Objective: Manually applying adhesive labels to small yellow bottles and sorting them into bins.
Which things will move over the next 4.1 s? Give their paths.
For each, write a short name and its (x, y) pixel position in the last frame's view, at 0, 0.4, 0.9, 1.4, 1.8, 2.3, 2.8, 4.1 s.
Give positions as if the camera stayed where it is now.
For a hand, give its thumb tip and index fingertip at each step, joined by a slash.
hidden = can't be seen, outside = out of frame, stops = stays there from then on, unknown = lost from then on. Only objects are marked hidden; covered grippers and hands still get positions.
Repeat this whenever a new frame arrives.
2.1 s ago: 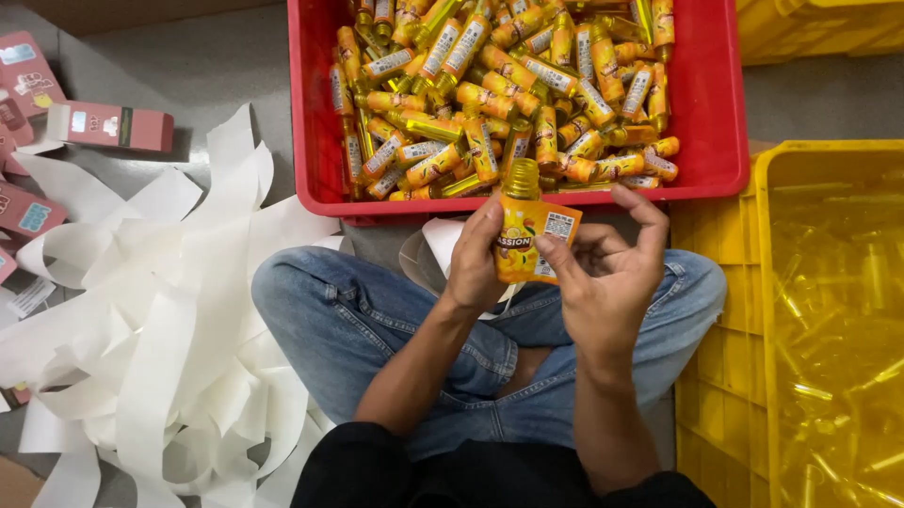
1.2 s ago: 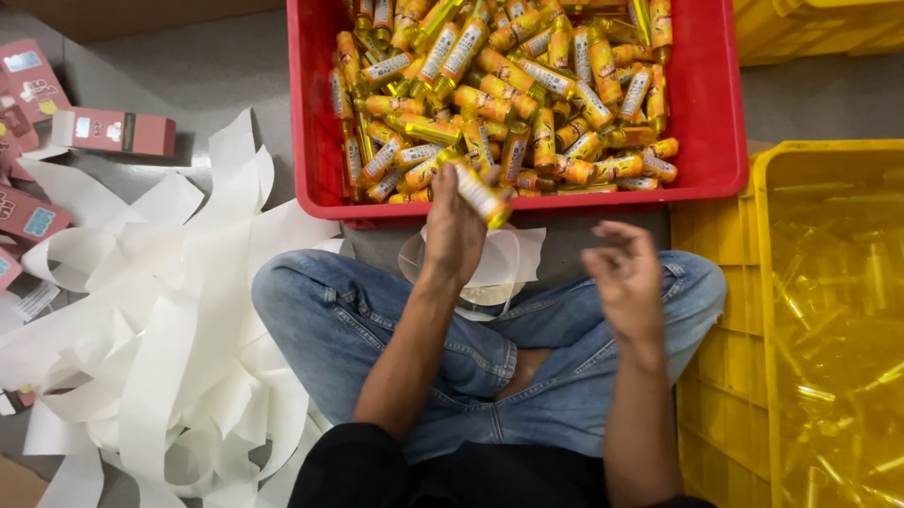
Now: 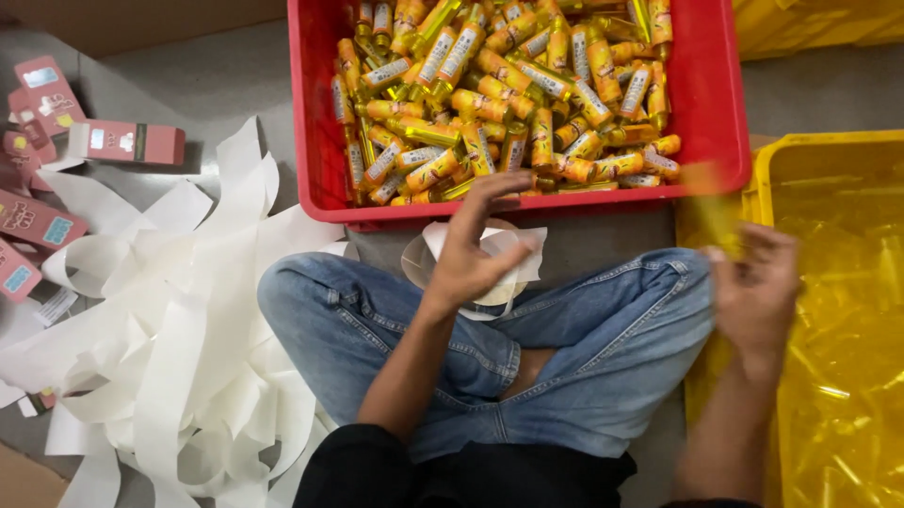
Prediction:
small yellow bottle: (713, 212) (479, 182) (533, 229) (392, 187) (359, 187) (356, 186) (353, 181) (506, 244)
orange Passion label: hidden hidden hidden hidden hidden hidden (549, 261) (567, 254)
white label backing strip with roll: (494, 258) (494, 258) (558, 189) (438, 145) (419, 157) (419, 162) (433, 175) (422, 187)
left hand: (534, 243)/(527, 183) (500, 202)/(491, 171) (540, 278)/(526, 226) (467, 189)/(426, 181) (417, 176)/(387, 178) (402, 172)/(381, 176) (397, 163)/(369, 168) (545, 267)/(530, 242)
right hand: (716, 252)/(749, 226) (510, 256)/(544, 211) (603, 205)/(612, 188) (459, 233)/(488, 217) (462, 225)/(474, 207) (468, 228)/(466, 235) (575, 268)/(600, 272) (571, 254)/(579, 178)

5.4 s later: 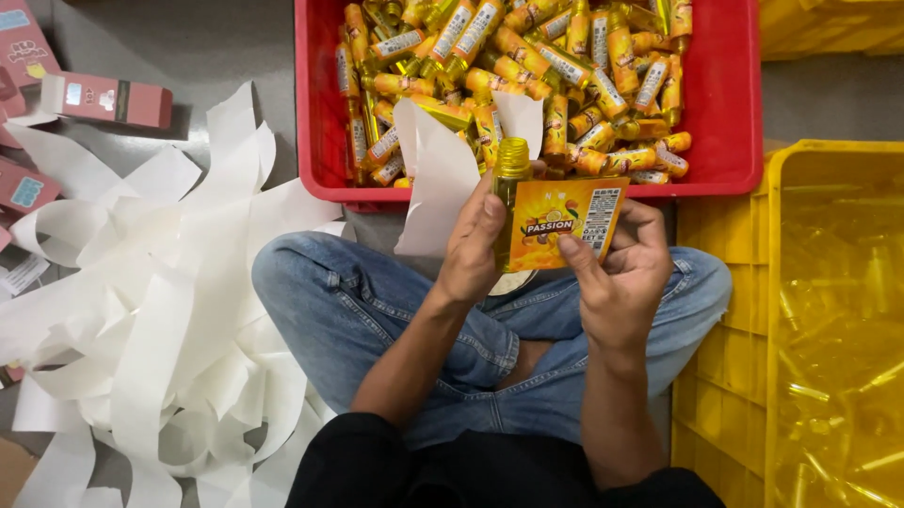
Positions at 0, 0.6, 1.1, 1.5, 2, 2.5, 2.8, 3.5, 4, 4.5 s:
small yellow bottle: (507, 198) (506, 199) (508, 205) (502, 204) (503, 207) (506, 207) (497, 214) (471, 173) (520, 196) (531, 206)
orange Passion label: (565, 223) (563, 225) (544, 226) (540, 226) (522, 225) (510, 218) (505, 214) (474, 180) (522, 209) (530, 220)
left hand: (487, 199)/(531, 162) (481, 198)/(533, 166) (474, 191)/(532, 173) (470, 186)/(531, 173) (459, 184)/(515, 180) (479, 188)/(529, 182) (455, 170)/(528, 181) (456, 176)/(460, 118) (523, 214)/(511, 142) (543, 228)/(538, 160)
right hand: (563, 236)/(609, 206) (556, 236)/(601, 205) (550, 241)/(635, 184) (560, 240)/(625, 206) (535, 236)/(601, 200) (505, 236)/(575, 199) (493, 257)/(536, 216) (632, 273)/(647, 265) (525, 211)/(539, 185) (556, 207)/(556, 215)

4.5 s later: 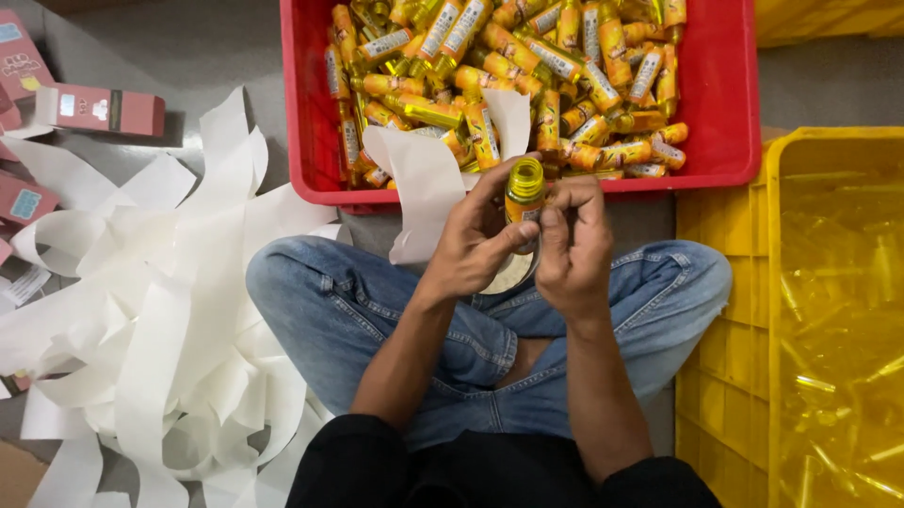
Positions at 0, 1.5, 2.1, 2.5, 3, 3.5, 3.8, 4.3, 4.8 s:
small yellow bottle: (524, 202) (539, 219) (524, 208) (538, 220) (515, 226) (506, 196) (398, 163) (472, 198) (474, 205)
orange Passion label: (524, 216) (537, 227) (529, 216) (548, 227) (544, 241) (556, 227) (698, 243) (556, 214) (567, 224)
left hand: (537, 225)/(530, 155) (552, 248)/(551, 186) (547, 227)/(530, 178) (560, 249)/(556, 193) (542, 235)/(532, 213) (534, 221)/(518, 167) (422, 158)/(416, 151) (524, 232)/(500, 204) (530, 238)/(502, 209)
right hand: (549, 202)/(550, 211) (569, 202)/(567, 213) (563, 217)/(567, 226) (569, 206)/(587, 199) (571, 217)/(593, 214) (580, 216)/(607, 216) (779, 259)/(798, 278) (569, 223)/(612, 195) (543, 221)/(610, 161)

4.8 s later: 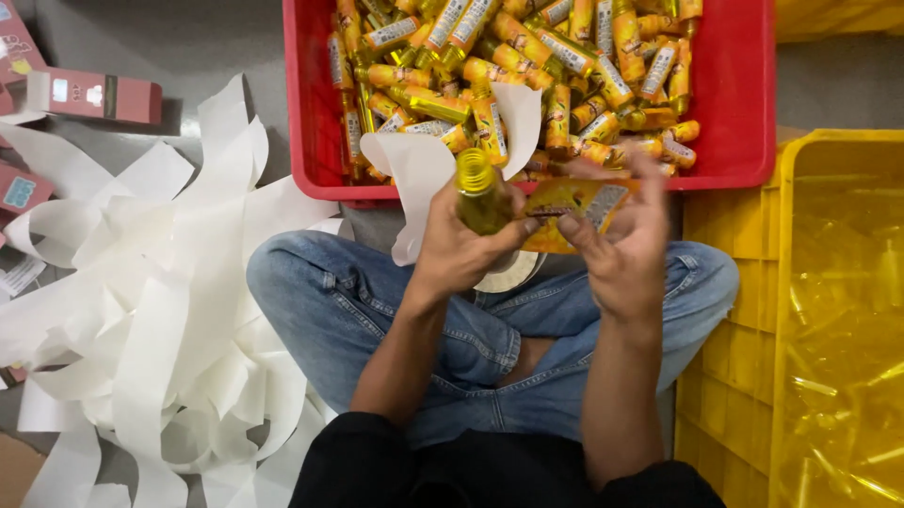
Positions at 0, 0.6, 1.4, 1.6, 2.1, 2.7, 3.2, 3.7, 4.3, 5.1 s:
small yellow bottle: (480, 195) (515, 198) stops
orange Passion label: (576, 216) (571, 224) (570, 227) (569, 228) (569, 228) (572, 232) (572, 229) (568, 226) (586, 238) (566, 234)
left hand: (537, 229)/(509, 200) (494, 187)/(537, 148) (495, 189)/(540, 151) (502, 186)/(542, 145) (498, 187)/(548, 163) (502, 193)/(546, 159) (502, 193)/(547, 161) (502, 186)/(541, 161) (497, 188)/(540, 163) (503, 197)/(539, 162)
right hand: (551, 212)/(622, 151) (547, 221)/(603, 166) (545, 221)/(601, 178) (543, 221)/(600, 177) (546, 228)/(601, 188) (549, 227)/(604, 186) (545, 223)/(606, 179) (545, 233)/(606, 165) (565, 237)/(623, 180) (551, 232)/(610, 176)

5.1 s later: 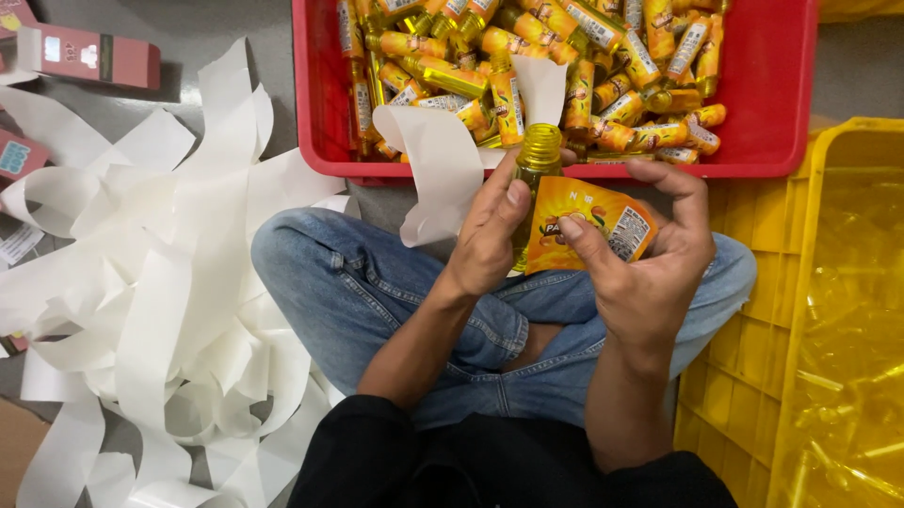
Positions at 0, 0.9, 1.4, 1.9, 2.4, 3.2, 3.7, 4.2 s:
small yellow bottle: (534, 192) (531, 192) (532, 190) (548, 180) (535, 175) (549, 190) stops
orange Passion label: (588, 227) (577, 208) (557, 216) (587, 204) (579, 227) (602, 226) (610, 219) (587, 213)
left hand: (522, 185)/(561, 149) (525, 178)/(564, 147) (509, 166)/(564, 148) (561, 246)/(554, 138) (544, 255)/(540, 138) (548, 274)/(569, 156) (553, 280)/(575, 162) (574, 262)/(582, 157)
right hand: (571, 225)/(639, 167) (521, 246)/(651, 128) (574, 234)/(661, 147) (598, 199)/(613, 195) (586, 207)/(609, 203) (618, 219)/(637, 201) (611, 209)/(625, 189) (605, 210)/(625, 192)

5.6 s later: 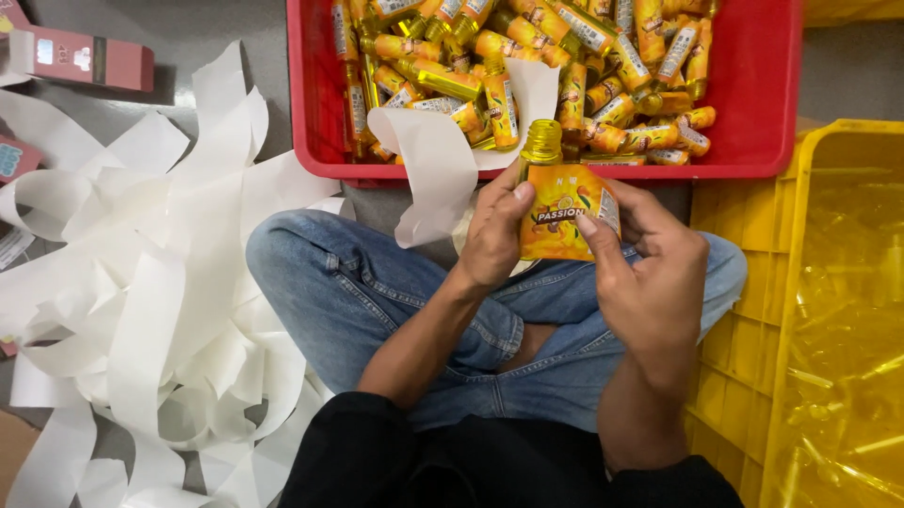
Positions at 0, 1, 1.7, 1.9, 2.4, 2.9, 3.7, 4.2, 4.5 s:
small yellow bottle: (540, 188) (495, 173) (492, 179) (482, 181) (478, 177) (509, 54) hidden hidden hidden
orange Passion label: (568, 213) (524, 197) (504, 194) (488, 191) (478, 183) (508, 55) hidden hidden hidden
white label backing strip with roll: (439, 161) (439, 161) (439, 161) (439, 161) (439, 161) (439, 161) (439, 161) (459, 171) (439, 158)
small yellow bottle: hidden hidden hidden hidden hidden hidden hidden (741, 256) (576, 217)
left hand: (529, 191)/(561, 150) (488, 175)/(497, 132) (452, 161)/(501, 151) (479, 201)/(488, 140) (505, 179)/(502, 158) (446, 176)/(455, 80) (462, 159)/(479, 114) (394, 148)/(391, 153) (546, 260)/(560, 167)
right hand: (584, 228)/(593, 181) (550, 197)/(573, 192) (517, 187)/(555, 176) (492, 194)/(531, 179) (484, 223)/(508, 186) (787, 268)/(804, 263) (794, 266)/(829, 260) (760, 252)/(766, 252) (563, 233)/(594, 194)

